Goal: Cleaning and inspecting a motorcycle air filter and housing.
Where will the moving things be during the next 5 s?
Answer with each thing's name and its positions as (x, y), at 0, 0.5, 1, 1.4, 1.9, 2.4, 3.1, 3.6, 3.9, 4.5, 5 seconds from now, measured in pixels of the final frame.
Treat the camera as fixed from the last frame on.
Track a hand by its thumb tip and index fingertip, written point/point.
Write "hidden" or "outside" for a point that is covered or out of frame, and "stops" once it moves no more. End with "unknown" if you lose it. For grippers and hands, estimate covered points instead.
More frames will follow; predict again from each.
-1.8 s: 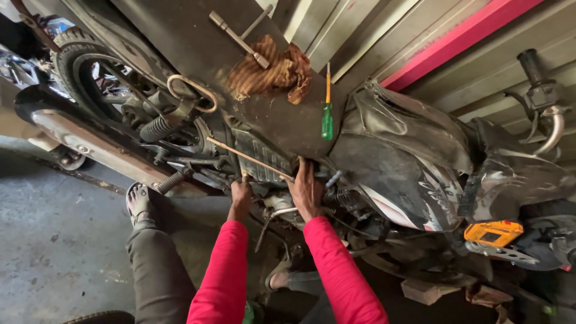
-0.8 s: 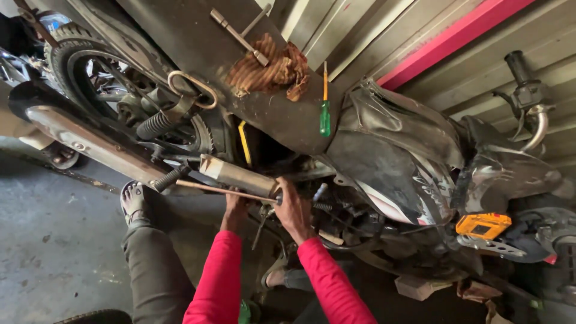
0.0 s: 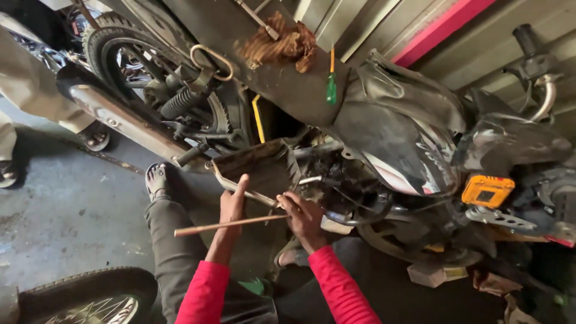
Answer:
black plastic air filter cover: (257, 171) (216, 160) (226, 182) (234, 190) (236, 187) (234, 190) (235, 189) (237, 191) (241, 191) stops
long T-wrench with blue handle: (243, 222) (310, 230) (403, 152) (403, 157) (331, 204) (356, 208) (346, 182) (344, 181) (339, 173) (328, 175) (329, 172)
left hand: (238, 177)/(244, 190) (206, 182)/(205, 189) (214, 205)/(214, 206) (225, 205)/(222, 203) (225, 204)/(222, 206) (225, 205)/(222, 207) (227, 205)/(224, 207) (226, 207)/(223, 209) (229, 207)/(226, 210) stops
right hand: (287, 203)/(281, 194) (308, 209)/(307, 198) (368, 180)/(362, 178) (370, 184)/(362, 182) (335, 227)/(333, 227) (372, 224)/(374, 221) (346, 195)/(350, 191) (338, 183)/(341, 179) (338, 181)/(339, 177) (333, 182)/(335, 174) (336, 179)/(337, 172)

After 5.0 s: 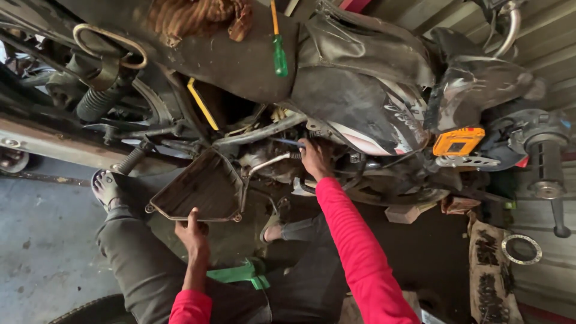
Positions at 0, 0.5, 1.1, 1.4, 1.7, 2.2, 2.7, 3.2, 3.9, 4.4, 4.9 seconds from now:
black plastic air filter cover: (202, 189) (203, 189) (204, 192) (207, 190) (211, 189) (214, 188) stops
dirty orange striped rag: (202, 16) (202, 16) (202, 16) (203, 15) (239, 21) (263, 32) (235, 38) (231, 23) (200, 78) (201, 94) (193, 88)
metal three-way socket wrench: outside outside outside outside outside outside outside outside (136, 38) (144, 49) (65, 44)
left hand: (193, 209)/(191, 213) (195, 209)/(194, 216) (198, 209)/(196, 210) (200, 208)/(198, 207) (203, 208)/(199, 204) (207, 205)/(203, 202) (209, 205)/(206, 202) (208, 203)/(206, 203) (209, 202)/(207, 200) stops
right hand: (300, 148)/(299, 140) (309, 147)/(307, 142) (224, 37)/(221, 26) (206, 25)/outside (244, 7)/outside (247, 26)/(242, 13) (221, 12)/outside outside (195, 54)/(189, 50) (193, 60)/(190, 55) (159, 44)/(161, 34)

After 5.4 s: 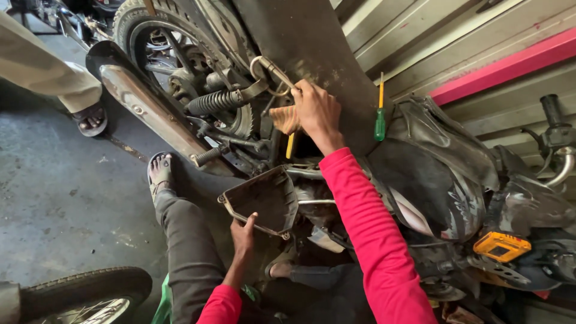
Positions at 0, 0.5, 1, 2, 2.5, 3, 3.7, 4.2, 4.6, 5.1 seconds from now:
black plastic air filter cover: (263, 201) (264, 201) (265, 201) (268, 204) (291, 226) (311, 234) (330, 226) (337, 228) (337, 209) (343, 218)
dirty orange striped rag: (285, 118) (277, 132) (279, 136) (331, 182) (303, 193) (340, 195) (387, 196) (361, 167) (435, 170) (384, 178)
metal three-way socket wrench: (284, 78) (275, 84) (277, 87) (293, 95) stops
left hand: (254, 214)/(250, 211) (255, 213)/(252, 211) (256, 213)/(251, 211) (253, 216)/(249, 208) (282, 223)/(269, 204) (296, 214)/(286, 208) (319, 210)/(305, 197) (327, 207)/(308, 200) (322, 192)/(302, 183) (329, 194)/(309, 186)
right hand: (293, 88)/(296, 87) (283, 102)/(289, 96) (284, 110)/(292, 104) (347, 166)/(340, 168) (308, 207)/(313, 196) (355, 205)/(371, 193) (402, 195)/(395, 193) (353, 200)/(360, 198) (421, 171)/(427, 176) (376, 188)/(375, 184)

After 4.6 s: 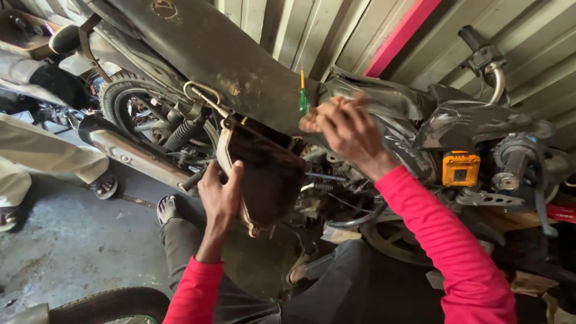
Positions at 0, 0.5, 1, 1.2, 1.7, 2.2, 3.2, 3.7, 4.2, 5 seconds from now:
black plastic air filter cover: (263, 176) (270, 181) (262, 181) (265, 178) (274, 180) (269, 178) (263, 177) (262, 172) stops
dirty orange striped rag: (320, 115) (284, 136) (262, 153) (279, 148) (279, 146) (276, 147) (295, 143) (290, 151) (296, 147) (351, 117)
left hand: (239, 163)/(229, 163) (244, 163)/(234, 164) (241, 164)/(230, 159) (243, 160)/(229, 160) (250, 158)/(237, 153) (249, 161)/(238, 156) (234, 157)/(227, 162) (229, 155)/(221, 160) (228, 156)/(222, 153) (229, 152)/(216, 166)
right hand: (311, 120)/(316, 122) (282, 146)/(278, 143) (282, 154)/(284, 152) (289, 150)/(287, 144) (289, 143)/(291, 138) (290, 145)/(285, 139) (296, 156)/(289, 149) (297, 155)/(293, 149) (296, 151)/(297, 144) (335, 128)/(343, 116)

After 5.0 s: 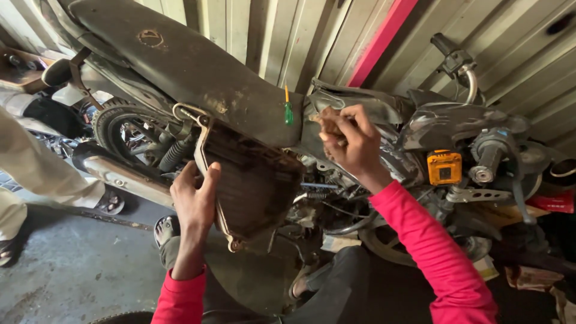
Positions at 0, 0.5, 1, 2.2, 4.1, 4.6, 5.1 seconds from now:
black plastic air filter cover: (250, 182) (251, 186) (253, 183) (245, 184) (217, 189) (228, 179) (247, 163)
dirty orange striped rag: (328, 124) (272, 152) (271, 150) (280, 152) (349, 239) (293, 213) (271, 221)
left hand: (215, 165)/(204, 180) (219, 167)/(211, 178) (231, 168)/(219, 171) (216, 164)/(209, 174) (189, 175)/(178, 181) (214, 153)/(198, 157) (166, 187)/(185, 174)
right hand: (314, 136)/(320, 125) (277, 163)/(280, 151) (274, 157)/(277, 143) (277, 173)/(269, 164) (312, 278)/(327, 267) (274, 193)/(276, 187) (267, 192)/(265, 201)

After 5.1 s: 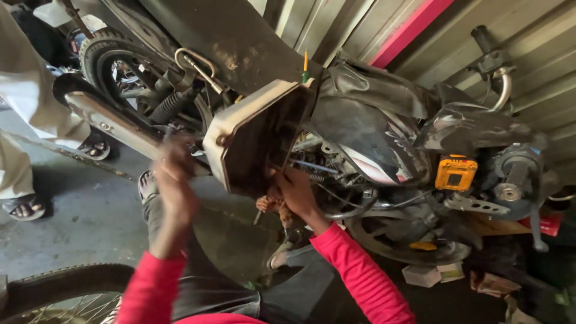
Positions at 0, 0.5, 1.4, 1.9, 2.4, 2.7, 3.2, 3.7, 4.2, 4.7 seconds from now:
black plastic air filter cover: (257, 137) (257, 130) (263, 126) (261, 128) (258, 125) (261, 128) (259, 131) (242, 129) (255, 137) (252, 135)
dirty orange striped rag: (275, 203) (265, 209) (260, 173) (274, 175) (296, 183) (285, 182) (298, 196) (292, 164) (293, 182) (266, 186)
left hand: (169, 152)/(190, 139) (235, 155)/(217, 144) (243, 158)/(222, 144) (237, 153)/(220, 141) (234, 153)/(215, 133) (240, 153)/(221, 142) (238, 153)/(219, 145) (213, 149)/(208, 141) (227, 153)/(222, 148) (231, 151)/(218, 142)
right hand: (275, 172)/(271, 181) (268, 181)/(266, 186) (259, 188)/(256, 171) (261, 195)/(264, 183) (323, 175)/(321, 166) (310, 168)/(309, 159) (315, 152)/(317, 147) (334, 164)/(324, 155) (312, 176)/(298, 163) (286, 175)/(279, 187)

